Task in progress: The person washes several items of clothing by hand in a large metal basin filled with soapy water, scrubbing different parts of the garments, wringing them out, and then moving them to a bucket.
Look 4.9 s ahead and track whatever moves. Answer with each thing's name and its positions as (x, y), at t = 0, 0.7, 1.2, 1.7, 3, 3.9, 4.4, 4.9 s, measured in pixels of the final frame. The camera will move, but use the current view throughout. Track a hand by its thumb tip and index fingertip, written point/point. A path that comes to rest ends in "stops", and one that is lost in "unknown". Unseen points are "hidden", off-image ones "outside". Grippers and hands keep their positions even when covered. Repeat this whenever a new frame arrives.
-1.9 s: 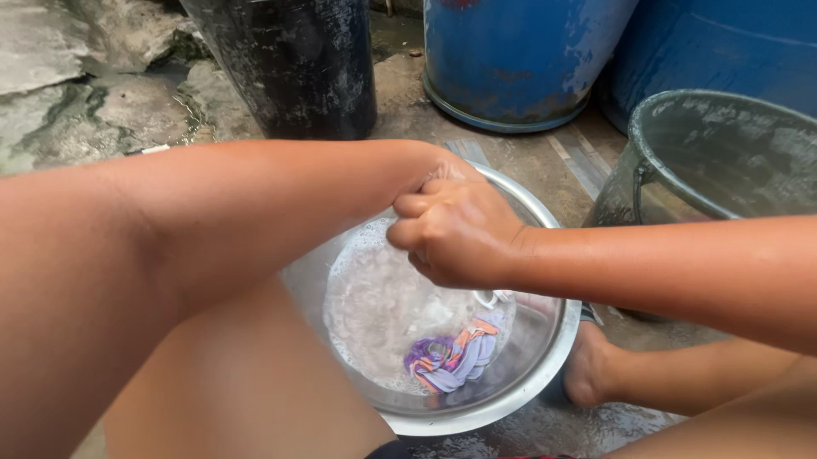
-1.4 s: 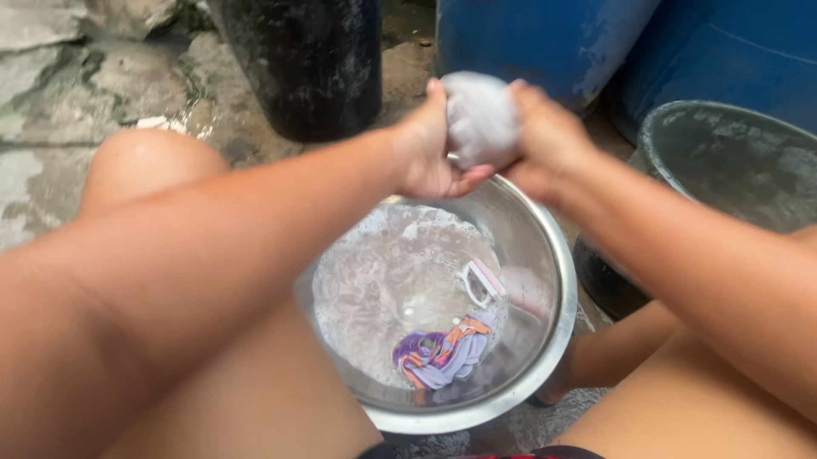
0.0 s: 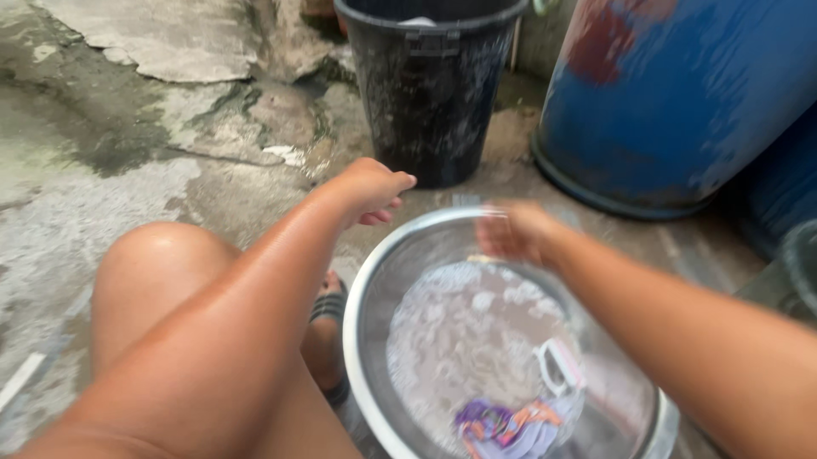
purple teddy-bear print garment: (508, 427) (487, 407) (498, 206) (452, 371) (449, 347) (465, 256) (480, 283) (459, 376)
left hand: (411, 180)/(399, 196) (457, 401)/(455, 368) (439, 261)/(431, 248) (419, 455)/(410, 434) (418, 360)/(406, 354) (476, 262)/(484, 270) (483, 252)/(489, 267) (452, 352)/(458, 368)
right hand: (495, 212)/(489, 212) (479, 342)/(476, 358) (569, 141)/(559, 155) outside/(439, 417) (510, 369)/(502, 351) (468, 253)/(470, 251) (518, 261)/(526, 265) (484, 415)/(471, 389)

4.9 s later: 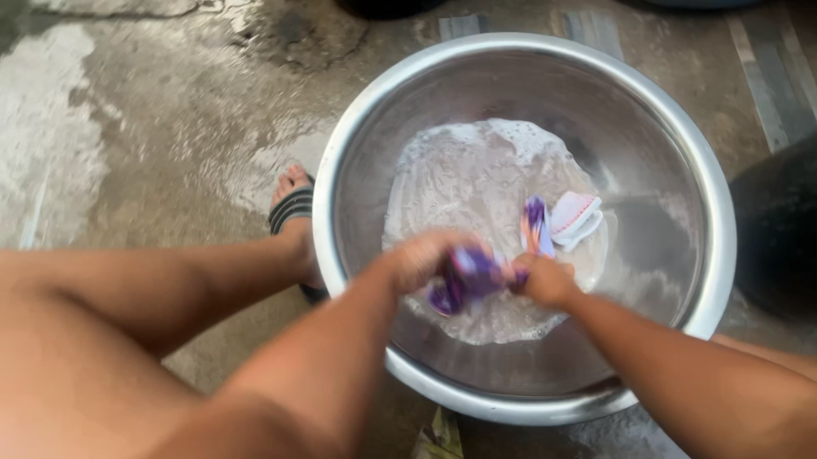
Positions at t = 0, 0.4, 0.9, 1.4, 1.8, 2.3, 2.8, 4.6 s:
purple teddy-bear print garment: (483, 270) (477, 157) (520, 212) (458, 209) (456, 234) (511, 146) (466, 140) (561, 163)
left hand: (472, 243)/(480, 256) (499, 144)/(525, 159) (542, 140)/(551, 174) (437, 222)/(434, 226) (438, 228)/(447, 240) (500, 90)/(525, 114) (432, 114)/(444, 138) (605, 136)/(590, 161)
right hand: (509, 294)/(494, 269) (457, 152)/(469, 157) (538, 130)/(542, 140) (527, 239)/(519, 215) (492, 274)/(489, 264) (515, 100)/(523, 109) (544, 143)/(547, 156) (679, 55)/(670, 76)

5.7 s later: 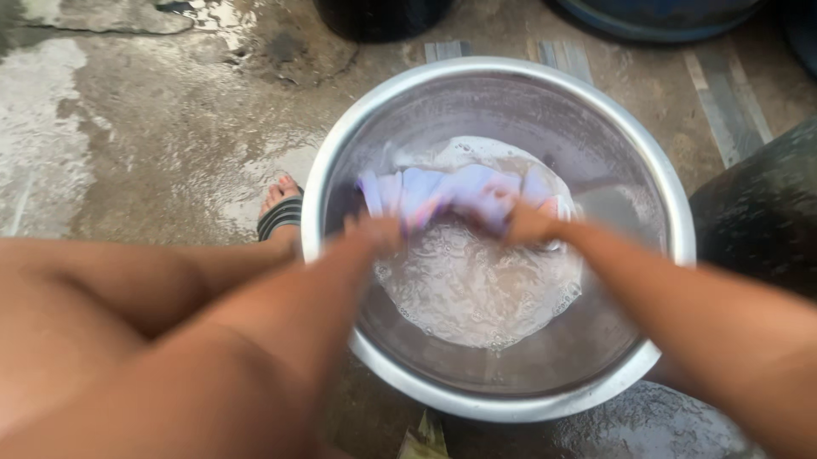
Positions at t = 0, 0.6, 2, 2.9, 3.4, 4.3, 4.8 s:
purple teddy-bear print garment: (449, 194) (453, 153) (458, 274) (450, 202) (447, 212) (456, 239) (467, 205)
left hand: (413, 239)/(405, 224) (396, 144)/(425, 145) (439, 237)/(444, 243) (420, 167)/(440, 177) (393, 170)/(413, 173) (417, 237)/(400, 241) (459, 248)/(448, 229)
right hand: (495, 250)/(487, 197) (508, 143)/(481, 110) (484, 288)/(486, 261) (501, 181)/(513, 172) (477, 223)/(473, 205) (480, 289)/(459, 253) (490, 166)/(478, 179)

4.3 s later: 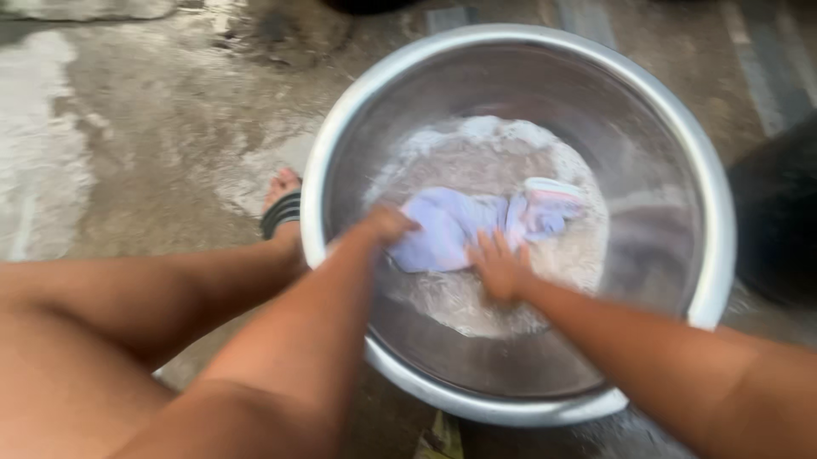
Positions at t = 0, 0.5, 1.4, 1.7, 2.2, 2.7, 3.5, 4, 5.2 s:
purple teddy-bear print garment: (462, 229) (474, 197) (544, 172) outside hidden hidden hidden hidden hidden
white and pink scrub brush: (554, 196) (554, 196) (554, 196) (554, 196) (554, 196) (554, 196) (577, 179) (538, 143) (538, 143)
left hand: (421, 228)/(403, 231) (467, 244)/(455, 222) (564, 164)/(568, 189) outside outside (482, 9)/(410, 28) (506, 96)/(486, 61) (525, 101)/(563, 68) outside
right hand: (487, 282)/(465, 245) (501, 157)/(489, 171) (571, 124)/(568, 125) outside (550, 124)/(541, 113) (589, 168)/(597, 128) (581, 192)/(585, 175) (638, 171)/(630, 172) unknown

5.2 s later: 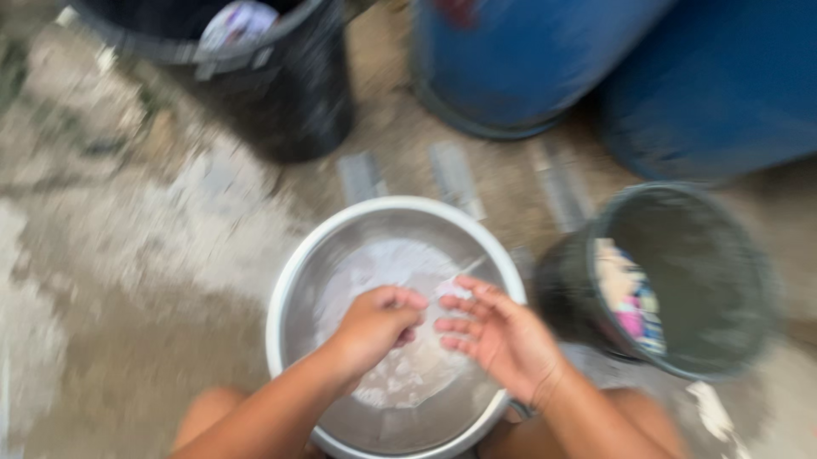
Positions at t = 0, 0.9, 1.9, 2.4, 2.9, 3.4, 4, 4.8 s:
left hand: (419, 315)/(426, 306) outside outside outside outside outside outside unknown
right hand: (489, 286)/(464, 282) outside outside outside outside outside outside unknown

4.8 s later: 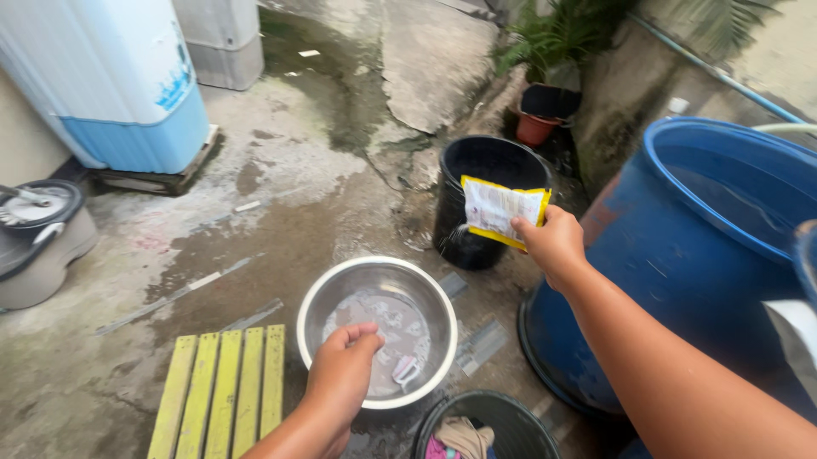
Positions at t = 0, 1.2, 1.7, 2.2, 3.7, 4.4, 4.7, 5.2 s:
yellow-edged white sachet: (504, 212) (509, 222) (544, 325) outside outside hidden hidden hidden
left hand: (376, 339)/(376, 331) (366, 350)/(374, 341) (540, 362)/(516, 331) outside outside (538, 441)/(541, 427) (431, 379)/(437, 368) (456, 309)/(460, 304)
right hand: (512, 218)/(520, 215) (508, 234)/(510, 232) (557, 363)/(536, 341) outside outside outside (484, 416)/(482, 436) (508, 394)/(510, 405)

